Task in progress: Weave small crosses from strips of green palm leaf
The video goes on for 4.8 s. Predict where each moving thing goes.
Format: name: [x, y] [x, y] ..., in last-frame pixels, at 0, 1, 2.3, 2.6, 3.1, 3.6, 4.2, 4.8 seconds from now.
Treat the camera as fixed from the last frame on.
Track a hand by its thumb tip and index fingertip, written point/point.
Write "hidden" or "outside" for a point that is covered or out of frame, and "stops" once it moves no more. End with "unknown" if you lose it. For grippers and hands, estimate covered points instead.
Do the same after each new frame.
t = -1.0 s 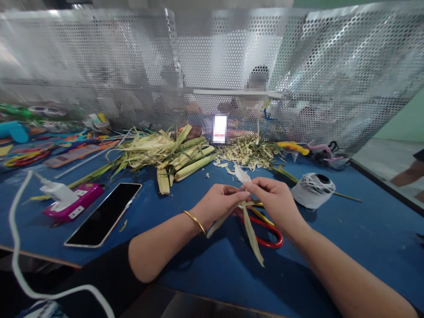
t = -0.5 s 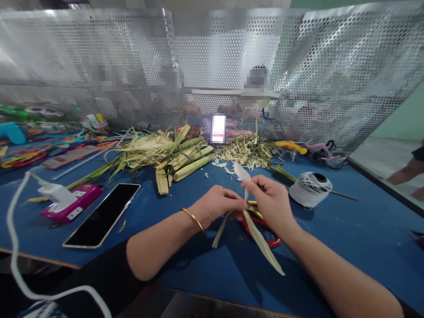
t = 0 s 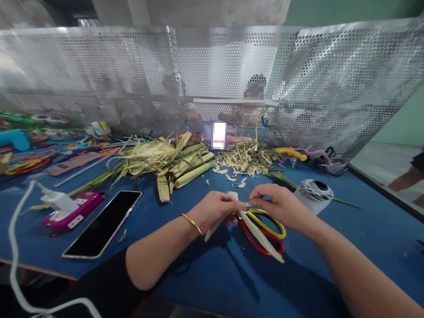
pale palm leaf strip cross: [241, 210] [227, 196] [224, 182] [235, 184] [234, 189] [237, 197] [238, 189] [250, 180]
left hand: [252, 204]/[245, 213] [236, 192]/[232, 197] [229, 183]/[230, 181] [243, 185]/[240, 181] [242, 186]/[239, 187] [245, 192]/[241, 196] [239, 185]/[241, 190] [219, 174]/[217, 174]
right hand: [250, 200]/[253, 208] [242, 199]/[246, 210] [246, 191]/[244, 194] [235, 200]/[239, 210] [241, 203]/[248, 219] [244, 200]/[248, 213] [241, 197]/[241, 205] [252, 187]/[257, 198]

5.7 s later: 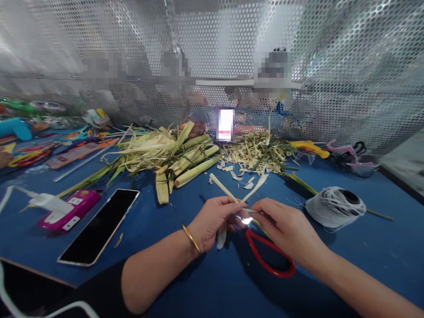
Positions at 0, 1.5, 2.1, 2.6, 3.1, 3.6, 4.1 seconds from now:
pale palm leaf strip cross: [241, 208] [249, 214] [253, 229] [249, 218] [234, 208] [237, 209] [243, 210]
left hand: [249, 204]/[246, 210] [257, 215]/[258, 223] [266, 237]/[266, 249] [257, 212]/[259, 229] [235, 193]/[242, 196] [240, 198]/[247, 201] [249, 199]/[252, 208]
right hand: [254, 213]/[253, 219] [253, 204]/[252, 211] [255, 206]/[254, 210] [259, 215]/[259, 221] [248, 230]/[242, 226] [235, 240]/[223, 233] [253, 202]/[255, 208]

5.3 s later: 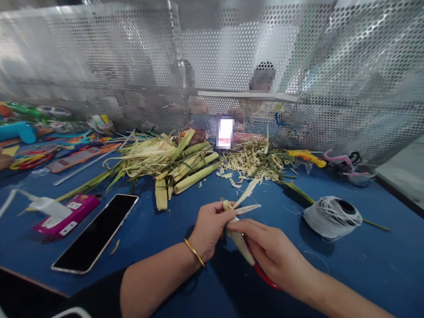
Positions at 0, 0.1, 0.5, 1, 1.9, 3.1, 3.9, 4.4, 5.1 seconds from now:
pale palm leaf strip cross: [233, 210] [237, 214] [246, 221] [241, 214] [245, 217] [247, 218] [245, 217] [247, 222] [258, 239]
left hand: [242, 211]/[241, 208] [246, 217]/[247, 215] [257, 232]/[257, 237] [252, 218]/[250, 220] [253, 215]/[249, 221] [248, 222]/[249, 228] [246, 222]/[251, 224] [249, 228]/[251, 237] [262, 254]/[259, 259]
right hand: [248, 236]/[229, 235] [250, 231]/[235, 232] [254, 214]/[257, 227] [253, 218]/[257, 216] [256, 214]/[257, 227] [254, 210]/[246, 214] [252, 218]/[250, 223] [251, 217]/[248, 217] [262, 201]/[265, 210]

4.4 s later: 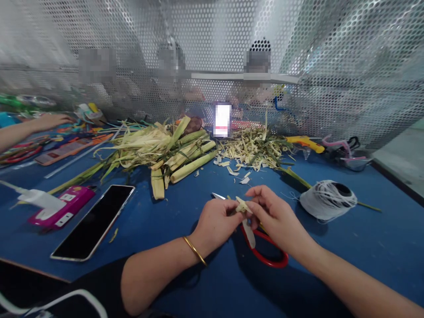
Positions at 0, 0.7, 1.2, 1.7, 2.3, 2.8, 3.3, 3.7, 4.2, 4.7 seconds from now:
pale palm leaf strip cross: [243, 208] [254, 223] [250, 222] [237, 201] [250, 188] [239, 184] [239, 187] [250, 201] [254, 213] [259, 222]
left hand: [246, 213]/[248, 221] [258, 236]/[255, 241] [260, 226]/[250, 241] [250, 202]/[241, 217] [268, 195]/[263, 199] [249, 185]/[249, 189] [246, 192]/[245, 192] [260, 196]/[252, 208] [266, 211]/[253, 222] [272, 228]/[257, 241]
right hand: [247, 203]/[245, 202] [258, 186]/[261, 195] [258, 184]/[259, 192] [258, 194]/[252, 190] [252, 217]/[239, 209] [257, 206]/[248, 193] [260, 192]/[271, 210] [255, 191]/[253, 198] [264, 184]/[266, 172] [253, 195]/[259, 207]

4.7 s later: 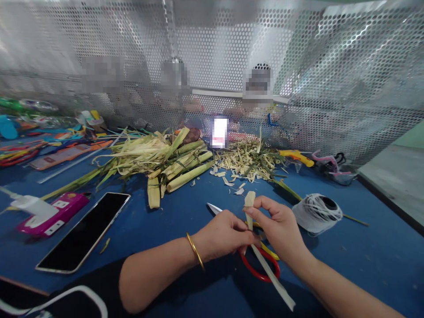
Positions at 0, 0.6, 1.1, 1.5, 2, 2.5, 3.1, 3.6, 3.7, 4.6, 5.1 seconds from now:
pale palm leaf strip cross: [251, 233] [248, 226] [249, 232] [245, 222] [241, 201] [236, 200] [235, 199] [235, 202] [237, 205] [235, 206] [240, 194]
left hand: [263, 240]/[249, 253] [261, 223]/[252, 235] [260, 238]/[257, 251] [259, 218]/[251, 233] [250, 206]/[247, 208] [246, 205]/[242, 204] [244, 199]/[241, 202] [239, 192]/[241, 208] [240, 193]/[239, 214] [242, 204]/[241, 211] [242, 217]/[246, 195]
right hand: [246, 207]/[252, 218] [254, 215]/[257, 226] [243, 214]/[251, 226] [251, 216]/[250, 224] [272, 203]/[260, 197] [241, 231]/[233, 231] [247, 208]/[248, 216] [254, 196]/[250, 216] [251, 194]/[245, 211] [242, 215]/[253, 230] [252, 203]/[250, 206]

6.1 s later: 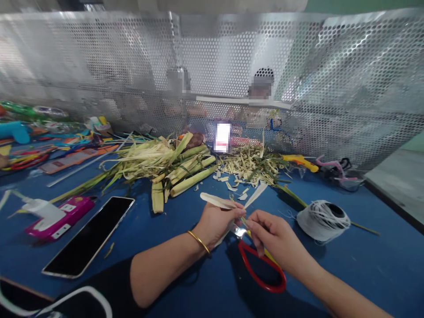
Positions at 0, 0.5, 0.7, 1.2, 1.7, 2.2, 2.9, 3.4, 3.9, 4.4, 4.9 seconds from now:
pale palm leaf strip cross: [241, 213] [242, 212] [239, 213] [242, 223] [238, 209] [251, 233] [238, 216] [243, 216] [242, 215] [242, 216] [237, 211]
left hand: [248, 209]/[245, 209] [248, 212]/[246, 210] [248, 207]/[248, 215] [252, 221]/[250, 223] [244, 207]/[245, 210] [269, 236]/[262, 252] [245, 209]/[248, 218] [246, 211]/[251, 214] [254, 217]/[251, 216] [252, 216]/[250, 214] [243, 213]/[243, 210]
right hand: [245, 220]/[254, 237] [246, 224]/[251, 238] [259, 214]/[251, 211] [261, 212]/[254, 217] [250, 224]/[255, 237] [250, 218]/[249, 217] [252, 231]/[241, 227] [251, 230]/[240, 221] [241, 236]/[230, 238] [246, 209]/[251, 221] [249, 233]/[234, 226]

